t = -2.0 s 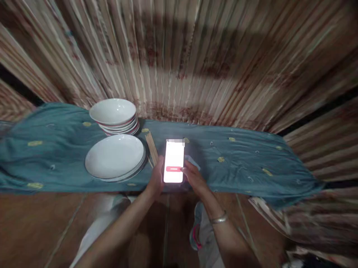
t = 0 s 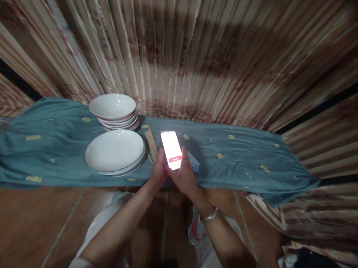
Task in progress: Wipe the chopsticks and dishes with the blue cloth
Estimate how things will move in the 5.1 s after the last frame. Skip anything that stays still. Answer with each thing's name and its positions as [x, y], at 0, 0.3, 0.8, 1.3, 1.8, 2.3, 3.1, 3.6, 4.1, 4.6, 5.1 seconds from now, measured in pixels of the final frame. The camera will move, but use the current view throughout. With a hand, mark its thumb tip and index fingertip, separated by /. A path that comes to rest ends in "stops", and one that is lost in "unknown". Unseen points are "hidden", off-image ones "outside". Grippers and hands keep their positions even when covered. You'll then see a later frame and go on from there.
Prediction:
smartphone: [172, 150] [177, 152] [203, 153] [256, 154] [269, 161] [280, 166] [282, 169] stops
blue cloth: [194, 162] [194, 162] [194, 162] [194, 162] [194, 162] [194, 162] [194, 162] [194, 162] [194, 162] [194, 162] [179, 167]
pair of wooden chopsticks: hidden hidden hidden hidden hidden hidden hidden hidden [150, 144] [158, 141] [162, 147]
left hand: [162, 147]/[174, 145] [168, 149]/[182, 148] [186, 164]/[186, 158] [191, 176]/[189, 165] [185, 173]/[184, 163] [178, 173]/[179, 162] [169, 168]/[170, 157] [164, 171]/[162, 156] [162, 165]/[154, 150] [159, 157]/[160, 152] [168, 155]/[170, 155]
right hand: [166, 167]/[183, 147] [171, 167]/[188, 147] [199, 161]/[211, 150] [249, 161]/[266, 158] unknown

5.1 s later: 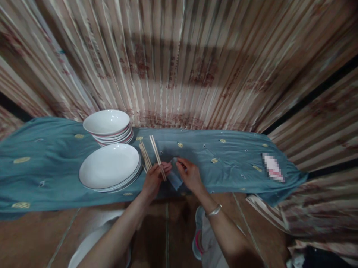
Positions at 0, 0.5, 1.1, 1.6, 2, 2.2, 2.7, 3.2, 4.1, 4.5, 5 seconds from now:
blue cloth: [176, 176] [179, 171] [181, 171] [181, 174] [178, 170] [177, 170] [177, 165] [179, 164] [180, 163] [180, 166] [184, 165]
pair of wooden chopsticks: [158, 158] [169, 163] [165, 157] [169, 158] [171, 155] [168, 153] [162, 154] [165, 154] [168, 154] [164, 154] [170, 156]
left hand: [164, 165]/[166, 165] [174, 168]/[175, 169] [169, 164]/[170, 164] [172, 166]/[173, 166] [173, 166]/[173, 167] [170, 164]/[171, 164] [165, 160]/[168, 159] [168, 161]/[170, 160] [171, 162]/[172, 162] [168, 160]/[169, 160] [172, 164]/[174, 165]
right hand: [177, 165]/[174, 161] [183, 166]/[181, 166] [181, 165]/[179, 164] [180, 166]/[176, 166] [182, 161]/[180, 155] [188, 160]/[185, 159] [187, 161]/[184, 162] [188, 157]/[187, 152] [188, 163]/[185, 157] [188, 163]/[187, 163] [192, 158]/[192, 158]

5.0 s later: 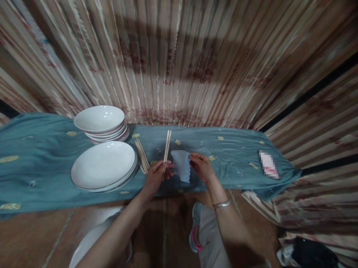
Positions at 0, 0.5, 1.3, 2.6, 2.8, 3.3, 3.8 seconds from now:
blue cloth: [181, 164] [176, 162] [175, 165] [192, 154] [183, 160] [174, 165] [184, 159]
pair of wooden chopsticks: [166, 154] [171, 155] [179, 154] [186, 162] [184, 159] [181, 155] [186, 157]
left hand: [169, 162]/[171, 163] [172, 163]/[171, 172] [177, 168]/[179, 172] [180, 171]/[180, 175] [178, 170]/[179, 175] [175, 172]/[173, 175] [179, 168]/[178, 175]
right hand: [189, 156]/[190, 156] [182, 157]/[182, 157] [178, 159]/[176, 161] [197, 150]/[197, 150] [189, 154]/[189, 156] [178, 160]/[176, 160] [190, 154]/[189, 153]

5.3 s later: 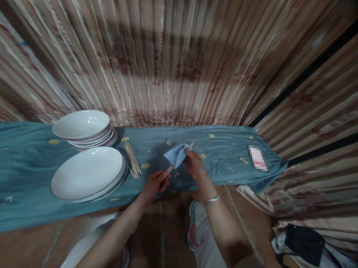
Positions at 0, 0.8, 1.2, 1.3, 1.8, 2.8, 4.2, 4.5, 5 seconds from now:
blue cloth: [177, 155] [174, 157] [181, 154] [182, 153] [169, 163] [176, 158] hidden [168, 163] [171, 164]
pair of wooden chopsticks: [176, 163] [176, 160] [176, 163] [177, 164] [174, 158] [176, 161] [178, 165] [175, 155] [179, 155]
right hand: [185, 149]/[183, 151] [182, 150]/[181, 153] [189, 148]/[189, 150] [191, 147]/[190, 150] [176, 155]/[175, 157] [183, 152]/[182, 155] unknown

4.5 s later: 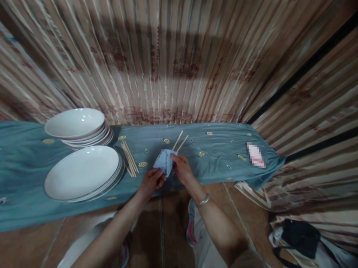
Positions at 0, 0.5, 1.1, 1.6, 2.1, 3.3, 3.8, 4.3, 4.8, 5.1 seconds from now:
blue cloth: [165, 162] [168, 162] [162, 187] [159, 193] [160, 197] [163, 197] [164, 189] [163, 197] [164, 190] [166, 190]
pair of wooden chopsticks: [172, 153] [175, 153] [157, 165] [155, 166] [149, 166] [151, 165] [159, 167] [152, 164] [156, 159] [147, 154]
left hand: [165, 168]/[165, 179] [161, 167]/[163, 171] [158, 164]/[160, 165] [158, 167]/[160, 168] [152, 161]/[151, 164] [152, 160]/[153, 163] [163, 167]/[163, 169] [154, 160]/[154, 163] [162, 166]/[163, 169] [155, 161]/[156, 163]
right hand: [171, 154]/[170, 158] [172, 155]/[171, 157] [159, 175]/[158, 176] [156, 179]/[156, 182] [156, 186]/[155, 189] [158, 187]/[157, 189] [160, 178]/[159, 180] [158, 186]/[158, 189] [160, 180]/[159, 182] [161, 181]/[161, 183]

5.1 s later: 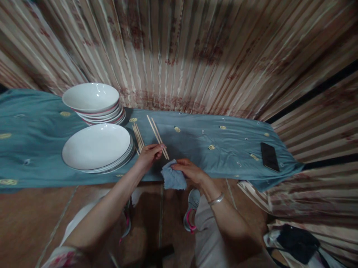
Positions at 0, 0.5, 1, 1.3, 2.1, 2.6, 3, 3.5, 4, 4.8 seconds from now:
blue cloth: [173, 176] [185, 160] [189, 160] [190, 159] [193, 152] [200, 147] [206, 141] [208, 140] [211, 137] [149, 147]
pair of wooden chopsticks: [158, 138] [176, 150] [185, 153] [188, 151] [192, 148] [199, 145] [206, 139] [208, 138] [205, 138] [202, 142]
left hand: [166, 145]/[166, 148] [180, 158]/[176, 165] [187, 161]/[184, 169] [191, 161]/[188, 169] [191, 160]/[188, 165] [196, 158]/[195, 161] [188, 162]/[190, 161] [169, 162]/[173, 161] [155, 164]/[159, 156] [148, 171]/[150, 174]
right hand: [170, 167]/[169, 168] [183, 151]/[180, 152] [182, 151]/[181, 153] [185, 149]/[185, 153] [190, 152]/[191, 156] [198, 148]/[197, 152] [206, 144]/[207, 145] [205, 140]/[206, 143] [206, 137]/[208, 139] [145, 150]/[149, 150]

